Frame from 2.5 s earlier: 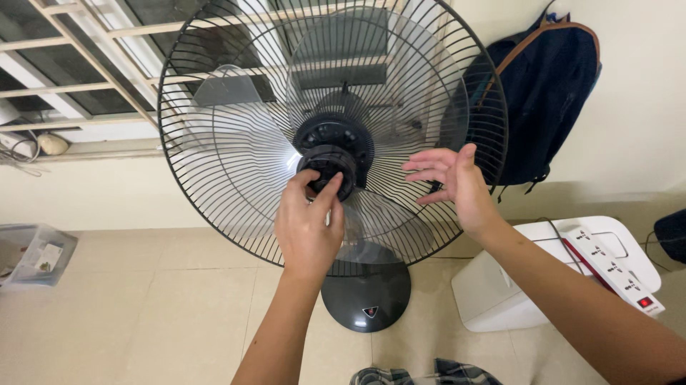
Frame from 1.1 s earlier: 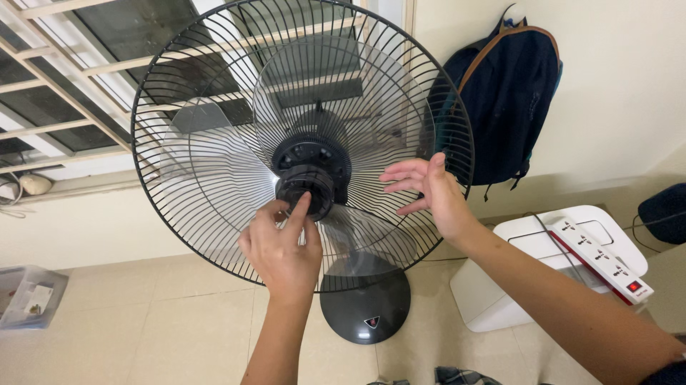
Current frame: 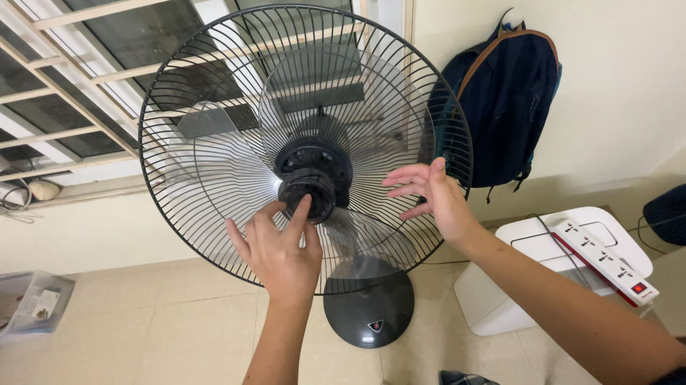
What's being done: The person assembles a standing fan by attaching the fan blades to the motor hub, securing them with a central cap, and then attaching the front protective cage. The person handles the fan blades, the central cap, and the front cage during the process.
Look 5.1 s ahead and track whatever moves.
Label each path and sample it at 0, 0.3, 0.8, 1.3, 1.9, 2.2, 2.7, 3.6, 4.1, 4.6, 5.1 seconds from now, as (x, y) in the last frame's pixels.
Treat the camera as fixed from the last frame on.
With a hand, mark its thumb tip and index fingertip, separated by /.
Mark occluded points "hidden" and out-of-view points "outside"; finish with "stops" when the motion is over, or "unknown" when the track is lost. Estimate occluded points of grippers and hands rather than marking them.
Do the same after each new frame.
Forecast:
left hand: (306, 221)/(306, 199) (305, 222)/(309, 200) (314, 215)/(297, 202) (305, 223)/(313, 198) (310, 215)/(309, 197) (313, 221)/(313, 198) (302, 219)/(308, 195) (310, 214)/(306, 200) (313, 219)/(317, 203) (317, 210)/(300, 194) (319, 199)/(289, 211)
right hand: (442, 158)/(392, 176) (442, 159)/(392, 176) (372, 229)/(370, 200) (372, 239)/(371, 230) (375, 234)/(371, 224) (376, 232)/(378, 214) (383, 228)/(381, 220) (384, 221)/(381, 214) stops

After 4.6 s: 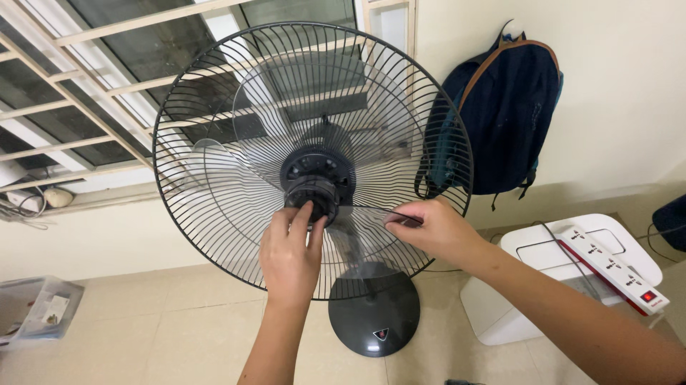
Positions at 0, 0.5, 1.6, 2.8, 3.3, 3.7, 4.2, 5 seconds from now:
left hand: (323, 218)/(307, 203) (325, 207)/(296, 219) (324, 211)/(297, 205) (320, 222)/(306, 206) (323, 224)/(309, 207) (328, 214)/(297, 213) (322, 218)/(304, 209) (314, 226)/(310, 206)

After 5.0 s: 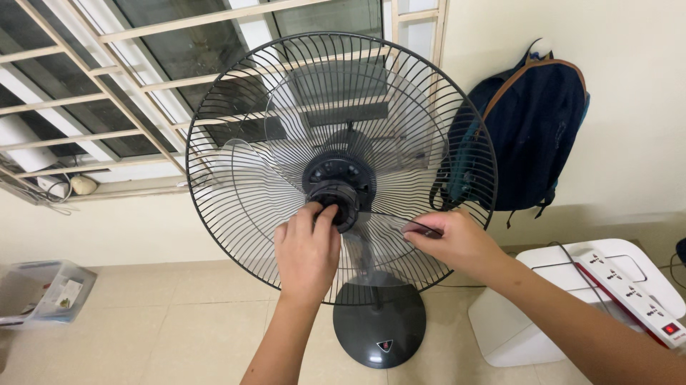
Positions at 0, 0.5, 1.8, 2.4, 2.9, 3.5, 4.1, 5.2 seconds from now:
left hand: (333, 226)/(331, 207) (339, 228)/(334, 204) (341, 222)/(317, 213) (337, 232)/(326, 208) (342, 220)/(315, 218) (335, 223)/(321, 208) stops
right hand: (409, 238)/(406, 234) (409, 239)/(406, 235) (409, 239)/(406, 235) (409, 240)/(407, 238) (409, 240)/(407, 238) (408, 236)/(405, 233) (410, 233)/(412, 196) (414, 236)/(427, 225)

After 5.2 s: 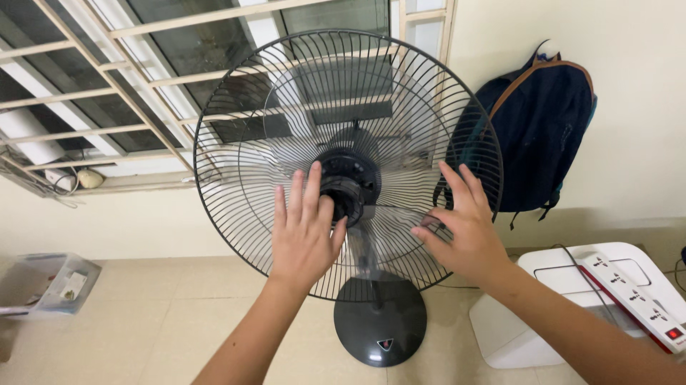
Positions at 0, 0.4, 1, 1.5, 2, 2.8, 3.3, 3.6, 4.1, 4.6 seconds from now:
left hand: (344, 219)/(326, 203) (344, 221)/(324, 196) (345, 217)/(322, 212) (344, 216)/(320, 213) (344, 216)/(321, 214) (348, 218)/(325, 202) (335, 194)/(279, 143) (299, 159)/(225, 113) (197, 119)/(215, 126) (197, 127)/(219, 138)
right hand: (416, 233)/(428, 222) (417, 230)/(430, 223) (416, 231)/(429, 221) (415, 232)/(426, 224) (414, 236)/(424, 224) (417, 227)/(426, 214) (460, 179)/(473, 156) (473, 143)/(507, 96) (476, 132)/(470, 126) (479, 123)/(469, 121)

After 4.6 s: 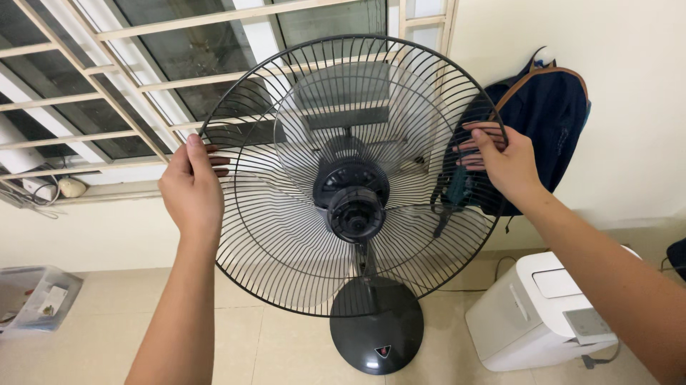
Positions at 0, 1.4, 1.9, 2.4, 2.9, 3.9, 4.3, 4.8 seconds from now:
standing fan with rear cage: (350, 179) (368, 170) stops
left hand: (192, 138)/(214, 149) (259, 145)/(227, 122) (347, 160)/(302, 112) (454, 171)/(406, 96) outside outside outside outside
right hand: (477, 132)/(466, 129) (522, 129)/(530, 110) (587, 144)/(607, 122) outside outside outside outside outside

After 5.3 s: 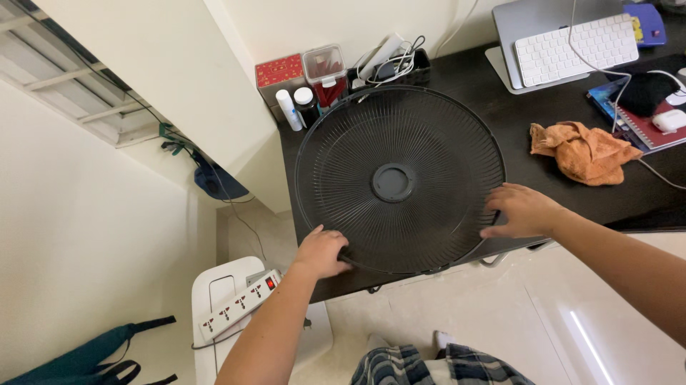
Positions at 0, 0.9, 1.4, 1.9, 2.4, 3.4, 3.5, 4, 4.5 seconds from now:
black front fan cage: (392, 182) (408, 187) (420, 211) (378, 293) outside outside outside hidden hidden
left hand: (348, 268)/(346, 245) (296, 228)/(304, 224) (264, 217)/(260, 206) (174, 323)/(182, 298) outside outside outside outside outside
right hand: (487, 235)/(489, 206) (489, 192)/(485, 183) (484, 138)/(481, 121) (422, 108)/(425, 114) (258, 243)/(268, 241) outside outside outside outside

